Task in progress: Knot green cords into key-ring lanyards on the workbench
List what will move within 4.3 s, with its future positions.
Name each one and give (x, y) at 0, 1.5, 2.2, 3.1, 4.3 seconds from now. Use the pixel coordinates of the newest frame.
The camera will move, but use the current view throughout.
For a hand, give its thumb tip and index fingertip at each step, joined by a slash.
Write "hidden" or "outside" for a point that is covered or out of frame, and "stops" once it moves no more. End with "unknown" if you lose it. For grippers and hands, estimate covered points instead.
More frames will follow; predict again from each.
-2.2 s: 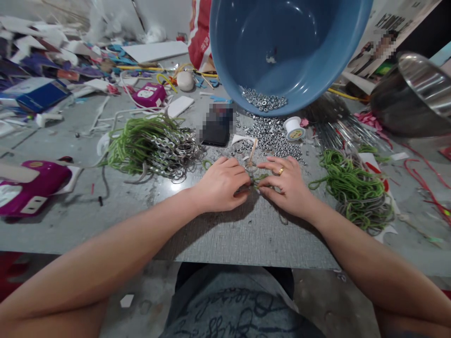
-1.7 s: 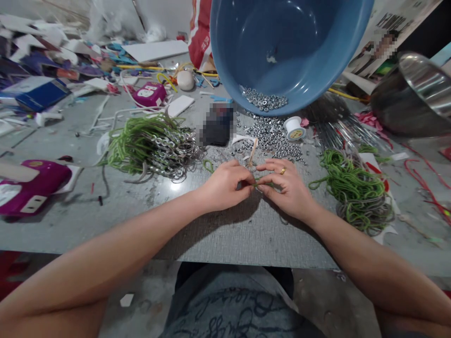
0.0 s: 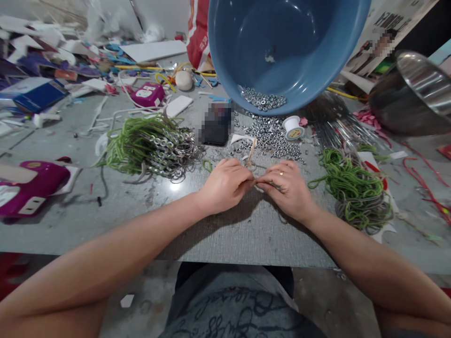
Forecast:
green and grey cord lanyard: (254, 180) (252, 182) (252, 183) (246, 185) (238, 183)
left hand: (253, 181)/(249, 186) (243, 191)/(242, 190) (242, 188)/(242, 191) (224, 188)/(224, 193) (231, 170)/(228, 176)
right hand: (258, 183)/(254, 185) (254, 188)/(254, 191) (253, 190)/(253, 188) (253, 191)/(255, 188) (243, 218)/(234, 197)

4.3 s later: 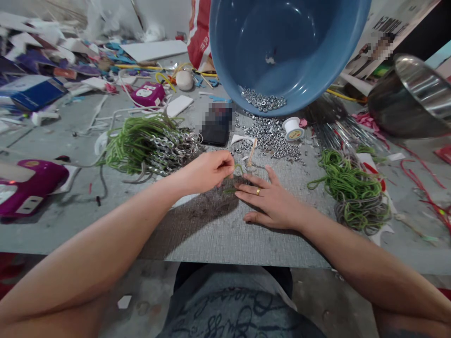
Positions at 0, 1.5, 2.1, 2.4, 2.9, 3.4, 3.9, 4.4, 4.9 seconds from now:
green and grey cord lanyard: (238, 183) (250, 181) stops
left hand: (231, 170)/(229, 176) (249, 188)/(260, 175) (251, 185)/(247, 189) (249, 186)/(248, 191) (247, 186)/(248, 192) (244, 188)/(245, 193) (246, 188)/(246, 193) (246, 188)/(246, 194) (248, 195)/(251, 190)
right hand: (243, 219)/(234, 197) (258, 181)/(257, 188) (257, 183)/(258, 190) (257, 186)/(256, 190) (252, 193)/(253, 186) (253, 192)/(253, 189) (252, 192)/(253, 188) (255, 191)/(255, 194) (257, 190)/(255, 195)

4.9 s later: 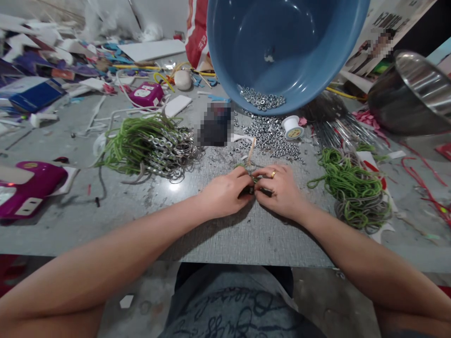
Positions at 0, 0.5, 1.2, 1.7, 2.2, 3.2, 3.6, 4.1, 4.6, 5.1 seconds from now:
left hand: (247, 194)/(250, 190) (248, 193)/(249, 191) (249, 194)/(245, 196) (231, 186)/(235, 185) (220, 187)/(222, 192) (244, 191)/(245, 188) (244, 193)/(244, 191) (245, 194)/(246, 193) stops
right hand: (256, 190)/(255, 195) (272, 174)/(272, 178) (276, 174)/(276, 177) (276, 174)/(276, 178) (279, 174)/(278, 177) (261, 207)/(263, 212) (255, 180)/(256, 182) (253, 186)/(250, 187) (254, 190)/(251, 192) (254, 186)/(254, 190)

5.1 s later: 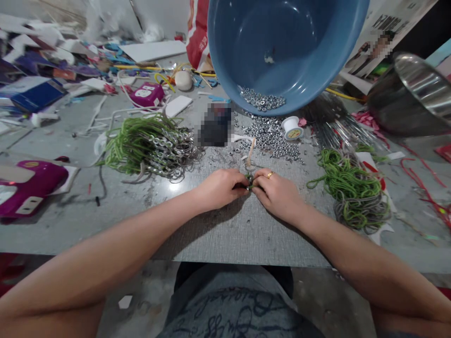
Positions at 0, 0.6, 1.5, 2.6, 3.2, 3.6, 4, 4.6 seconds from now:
left hand: (244, 191)/(247, 190) (245, 192)/(246, 189) (243, 177)/(242, 187) (244, 181)/(245, 186) (243, 189)/(246, 193) (240, 188)/(243, 193) (239, 187)/(242, 192) (242, 191)/(243, 193)
right hand: (254, 186)/(253, 190) (256, 209)/(252, 175) (235, 206)/(239, 207) (246, 194)/(248, 189) (248, 197)/(250, 194) (252, 191)/(251, 188) (248, 198)/(246, 195) (247, 206)/(248, 212)

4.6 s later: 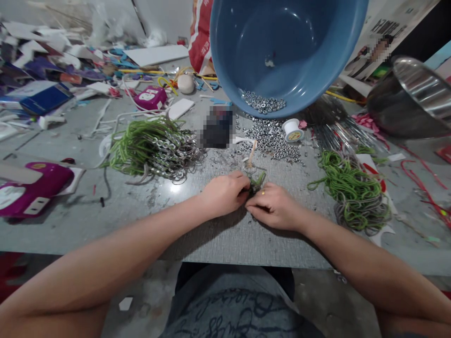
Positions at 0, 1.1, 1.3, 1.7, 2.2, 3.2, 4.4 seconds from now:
left hand: (243, 193)/(244, 194) (247, 205)/(225, 173) (241, 205)/(217, 171) (240, 200)/(227, 168) (236, 183)/(237, 186) (247, 191)/(238, 187) (238, 185)/(240, 186)
right hand: (249, 207)/(249, 213) (250, 201)/(264, 171) (253, 199)/(269, 170) (257, 190)/(267, 168) (257, 184)/(255, 187) (253, 196)/(262, 194) (260, 185)/(258, 188)

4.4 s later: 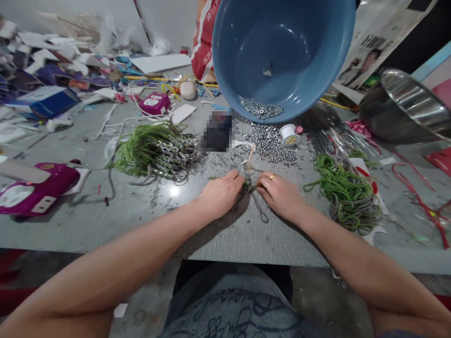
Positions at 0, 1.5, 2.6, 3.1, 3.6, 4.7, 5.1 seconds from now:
left hand: (237, 187)/(238, 187) (233, 198)/(230, 201) (243, 189)/(242, 189) (235, 194)/(241, 192) (243, 193)/(241, 191) (245, 192)/(234, 193) (231, 182)/(223, 185)
right hand: (258, 187)/(256, 189) (267, 195)/(271, 201) (255, 185)/(255, 188) (258, 188)/(259, 191) (255, 192)/(261, 190) (253, 199)/(265, 200) (264, 183)/(280, 191)

